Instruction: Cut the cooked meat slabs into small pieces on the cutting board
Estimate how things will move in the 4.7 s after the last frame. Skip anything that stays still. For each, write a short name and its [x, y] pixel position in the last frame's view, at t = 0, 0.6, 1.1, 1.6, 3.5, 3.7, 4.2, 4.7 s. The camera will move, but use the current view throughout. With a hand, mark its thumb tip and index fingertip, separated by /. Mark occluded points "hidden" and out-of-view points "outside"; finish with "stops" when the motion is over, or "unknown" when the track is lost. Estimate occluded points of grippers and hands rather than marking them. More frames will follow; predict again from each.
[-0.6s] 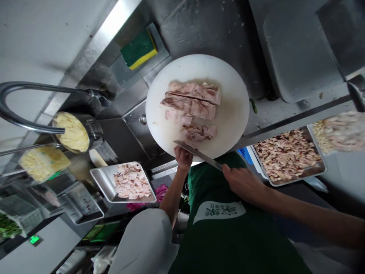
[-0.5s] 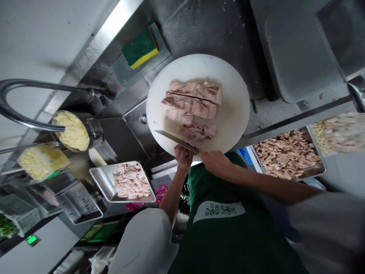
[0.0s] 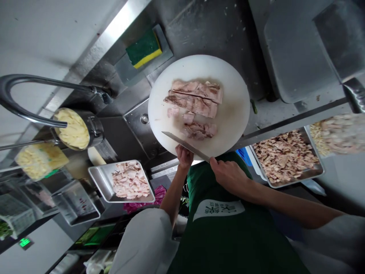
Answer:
steel cleaver with black handle: [187, 146] [190, 146] [196, 152] [193, 149] [228, 141] [220, 150] [199, 163] [132, 181]
bunch of cut meat slices: [200, 129] [200, 129] [200, 129] [200, 129] [206, 131] [208, 135] [180, 144] [110, 197]
left hand: [191, 149]/[189, 144] [191, 149]/[189, 146] [192, 150]/[189, 144] [193, 149]/[189, 147] [203, 126]/[198, 117] [221, 138]/[209, 122] [183, 151]/[172, 142] [105, 197]/[108, 192]
right hand: [218, 166]/[213, 165] [222, 167]/[217, 166] [226, 170]/[221, 169] [229, 171]/[224, 171] [233, 164]/[239, 165] [223, 165]/[228, 166] [202, 177]/[203, 175] [146, 190]/[152, 189]

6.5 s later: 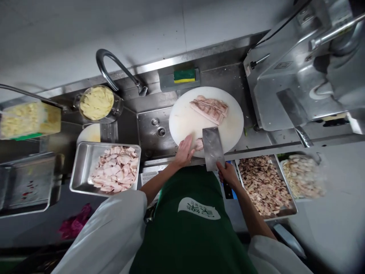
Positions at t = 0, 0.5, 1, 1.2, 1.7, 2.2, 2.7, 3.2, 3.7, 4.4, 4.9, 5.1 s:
steel cleaver with black handle: [213, 149] [219, 150] [225, 152] [226, 151] [215, 144] [214, 145] [213, 146] [213, 146] [211, 141] [207, 137] [211, 144] [205, 140]
small chunk of cooked meat: [198, 145] [199, 140] [198, 136] [200, 136] [203, 142] [203, 142] [202, 142] [200, 142] hidden hidden hidden hidden
left hand: [195, 150]/[194, 139] [201, 140]/[198, 139] [191, 136]/[192, 131] [201, 142]/[201, 138] [196, 152]/[192, 138] unknown

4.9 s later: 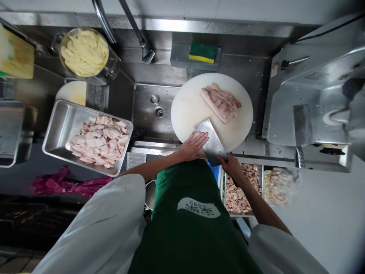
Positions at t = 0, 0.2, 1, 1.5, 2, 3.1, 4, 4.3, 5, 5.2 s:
steel cleaver with black handle: [210, 142] [206, 136] [218, 141] [215, 134] [214, 136] [204, 127] [227, 129] [249, 119] [234, 142] [234, 141]
small chunk of cooked meat: hidden hidden [201, 138] [201, 138] [201, 137] hidden hidden [221, 145] [222, 146] hidden
left hand: [206, 156]/[209, 139] [205, 155]/[206, 136] [192, 152]/[194, 137] [203, 154]/[204, 137] [203, 155]/[205, 138] [204, 154]/[204, 137] [196, 137]/[197, 125] [200, 124]/[203, 123] [221, 160]/[224, 144] [222, 160]/[224, 144]
right hand: [219, 158]/[221, 159] [214, 151]/[217, 152] [222, 161]/[222, 164] [216, 151]/[216, 153] [216, 154]/[216, 156] [210, 143]/[213, 145] [227, 147]/[231, 154] [242, 141]/[244, 148] [232, 159]/[230, 163] [233, 158]/[232, 163]

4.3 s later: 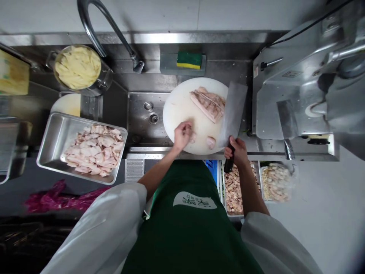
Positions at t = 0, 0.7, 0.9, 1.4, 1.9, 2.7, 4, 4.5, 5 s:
steel cleaver with black handle: [233, 116] [225, 140] [225, 139] [222, 149] [220, 146] [221, 145] [219, 144] [238, 138] [230, 140]
small chunk of cooked meat: [210, 142] [213, 144] hidden hidden hidden hidden hidden [223, 136] [211, 138]
left hand: [189, 125]/[192, 124] [214, 157]/[215, 142] [215, 157]/[215, 142] [216, 160]/[217, 142] unknown
right hand: [229, 137]/[233, 144] [224, 156]/[223, 161] [225, 155]/[225, 160] [225, 163]/[224, 165] [225, 162]/[225, 165] [228, 159]/[230, 163] [225, 162]/[227, 164] [235, 153]/[236, 159] unknown

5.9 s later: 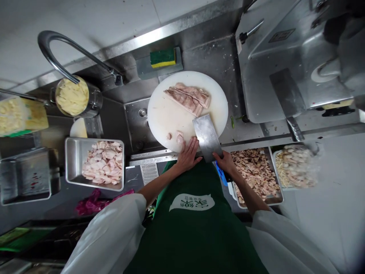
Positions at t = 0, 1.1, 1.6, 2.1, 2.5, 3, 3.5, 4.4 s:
steel cleaver with black handle: [208, 138] [195, 131] [208, 126] [217, 129] [221, 128] [222, 123] [227, 131] [220, 132]
small chunk of cooked meat: hidden hidden hidden hidden [211, 133] [208, 131] [205, 130] hidden
left hand: [202, 158]/[198, 142] [199, 159]/[197, 142] [191, 155]/[190, 140] [175, 139]/[171, 127] [185, 138]/[184, 128] [217, 138]/[219, 135] [203, 137]/[207, 136] [210, 155]/[212, 139]
right hand: [214, 155]/[218, 159] [205, 147]/[210, 148] [215, 146]/[220, 149] [221, 144]/[226, 149] [228, 141]/[235, 147] [225, 138]/[226, 143] [230, 146]/[233, 152] [222, 147]/[226, 154]

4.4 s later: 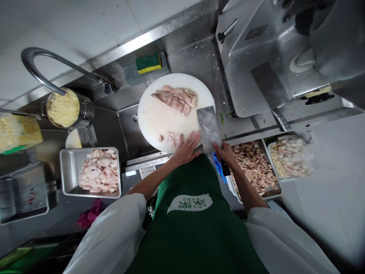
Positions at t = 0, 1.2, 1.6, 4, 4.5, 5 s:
steel cleaver with black handle: [209, 129] [210, 138] [204, 130] [206, 129] hidden hidden
left hand: [201, 152]/[201, 136] [202, 153]/[201, 136] [201, 152]/[199, 135] [192, 146]/[192, 131] [195, 150]/[196, 134] [194, 150]/[195, 134]
right hand: [212, 144]/[217, 150] [216, 153]/[221, 158] [210, 147]/[215, 152] [205, 144]/[207, 150] unknown

